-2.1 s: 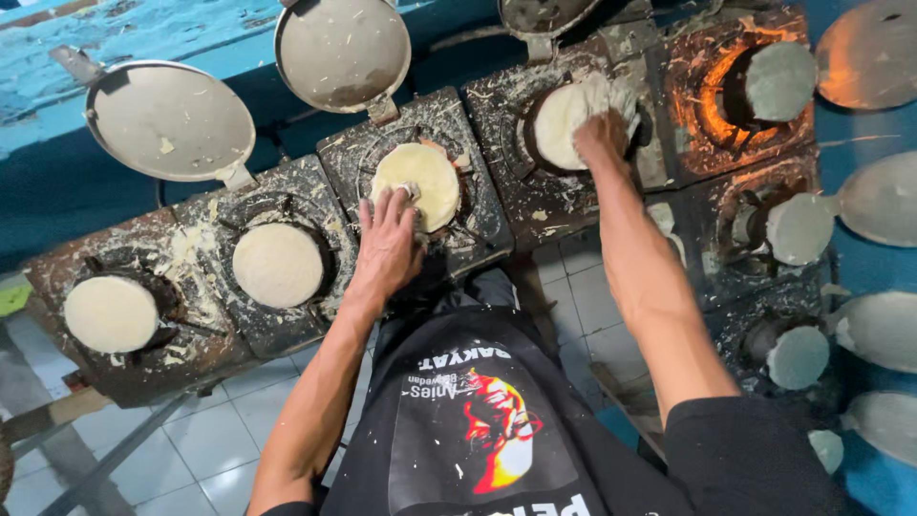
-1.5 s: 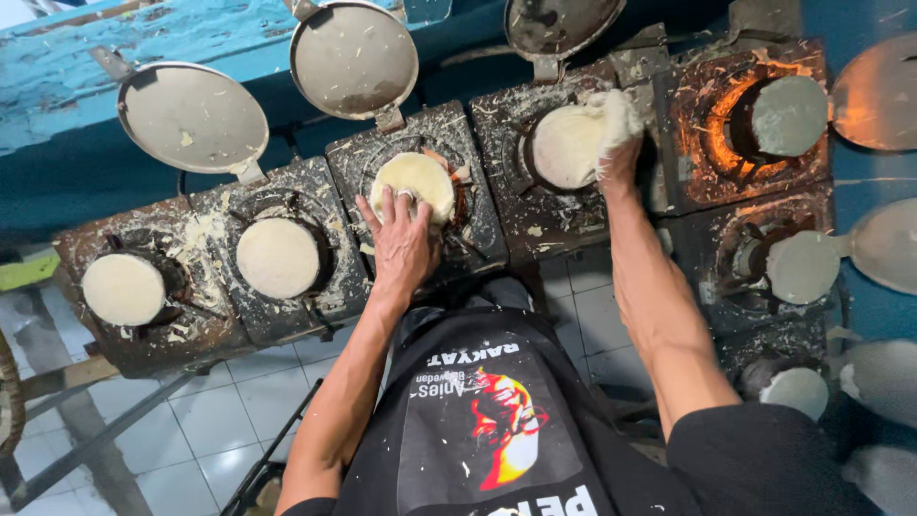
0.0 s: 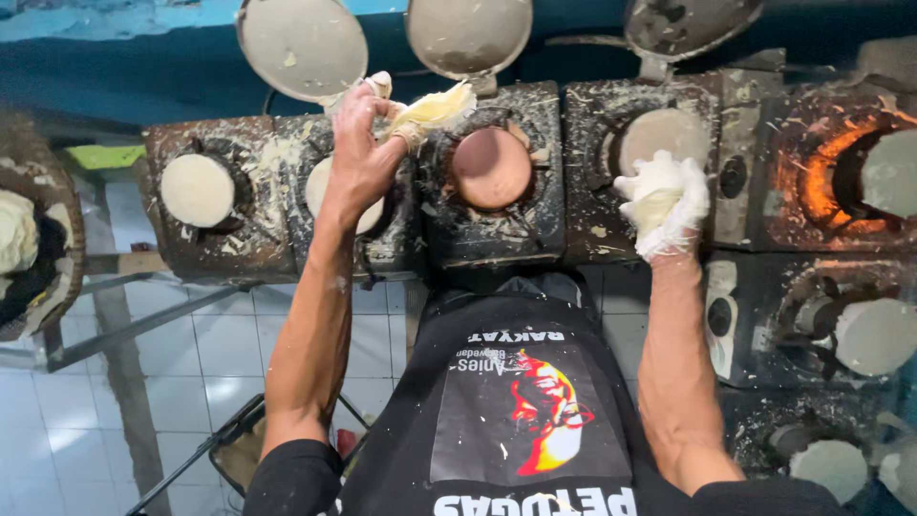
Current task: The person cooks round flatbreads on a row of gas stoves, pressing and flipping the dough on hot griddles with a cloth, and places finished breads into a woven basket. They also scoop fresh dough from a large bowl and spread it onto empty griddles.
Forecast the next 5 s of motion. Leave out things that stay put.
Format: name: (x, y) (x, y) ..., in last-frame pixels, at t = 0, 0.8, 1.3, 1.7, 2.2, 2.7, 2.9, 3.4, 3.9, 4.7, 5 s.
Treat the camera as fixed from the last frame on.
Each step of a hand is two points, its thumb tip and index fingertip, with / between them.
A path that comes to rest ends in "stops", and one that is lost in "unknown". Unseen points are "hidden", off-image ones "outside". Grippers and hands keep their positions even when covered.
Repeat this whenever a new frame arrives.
stack of thin round flatbreads: (433, 110) (350, 191) (350, 189) (350, 187) (351, 188) (345, 179) (260, 153) (186, 180) (192, 180) (122, 165) outside
lump of sticky white dough: (662, 201) (535, 156) (531, 147) (498, 162) (535, 165) (578, 232) (535, 227) (362, 271) (373, 279) (406, 281) (362, 275)
left hand: (413, 130)/(398, 111) (381, 248)/(363, 215) (382, 239)/(363, 208) (375, 229)/(364, 209) (383, 237)/(359, 208) (353, 209)/(341, 188) (243, 166)/(240, 159) (239, 229)/(212, 198) (233, 223)/(218, 199) (120, 186)/(132, 174) outside
right hand: (697, 161)/(656, 157) (517, 179)/(531, 173) (513, 176)/(529, 165) (470, 173)/(461, 162) (545, 149)/(526, 133) (603, 197)/(574, 199) (556, 191)/(518, 189) (361, 257)/(354, 235) (395, 241)/(361, 232) (423, 240)/(387, 242) (371, 237)/(348, 236)

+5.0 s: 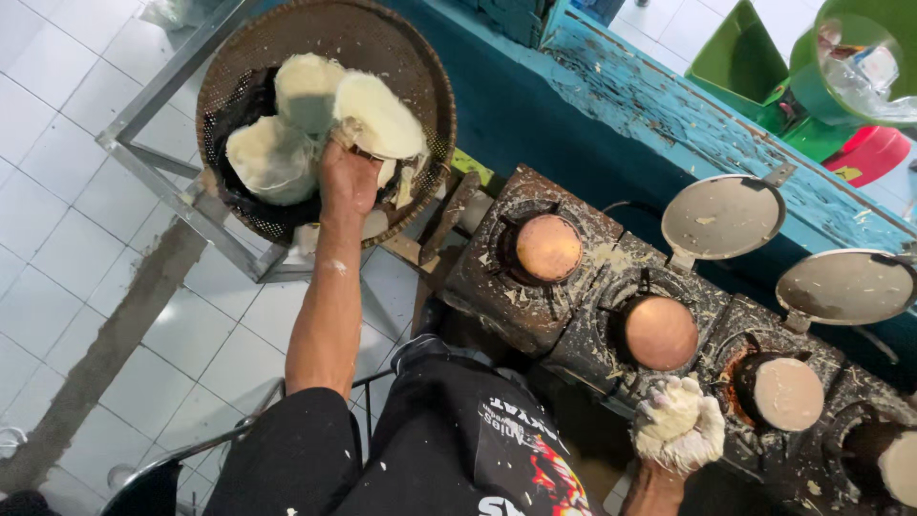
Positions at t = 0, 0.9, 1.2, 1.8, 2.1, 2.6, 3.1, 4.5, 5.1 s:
stack of thin round flatbreads: (380, 116) (363, 164) stops
lump of sticky white dough: (678, 423) (681, 425) (716, 404) (663, 336) (667, 343) (665, 333) (729, 382) (585, 261) (651, 270)
left hand: (350, 129)/(361, 115) (364, 206)/(351, 192) (400, 194)/(373, 153) (452, 343)/(451, 316) (466, 371)/(476, 355) (597, 341)/(603, 349) (560, 363)/(569, 354) (488, 241)/(513, 260) (493, 240)/(514, 260)
right hand: (713, 403)/(691, 387) (718, 414)/(698, 385) (731, 373)/(714, 361) (636, 340)/(643, 350) (637, 334)/(657, 316) (633, 336)/(651, 313) (792, 380)/(741, 354) (570, 247)/(580, 241) (673, 258)/(655, 249)

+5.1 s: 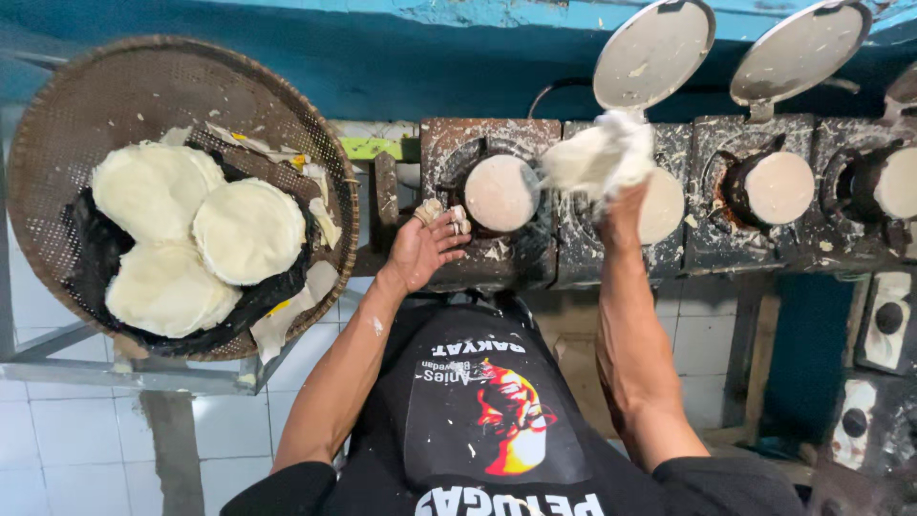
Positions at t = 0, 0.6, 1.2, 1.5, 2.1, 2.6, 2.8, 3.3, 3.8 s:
lump of sticky white dough: (599, 156) (684, 284) outside outside outside outside outside outside outside
left hand: (428, 209)/(460, 212) (446, 246)/(459, 232) (678, 383)/(670, 381) (704, 426)/(717, 434) outside outside outside outside outside
right hand: (616, 137)/(591, 129) (735, 260)/(707, 252) outside outside outside outside outside outside outside

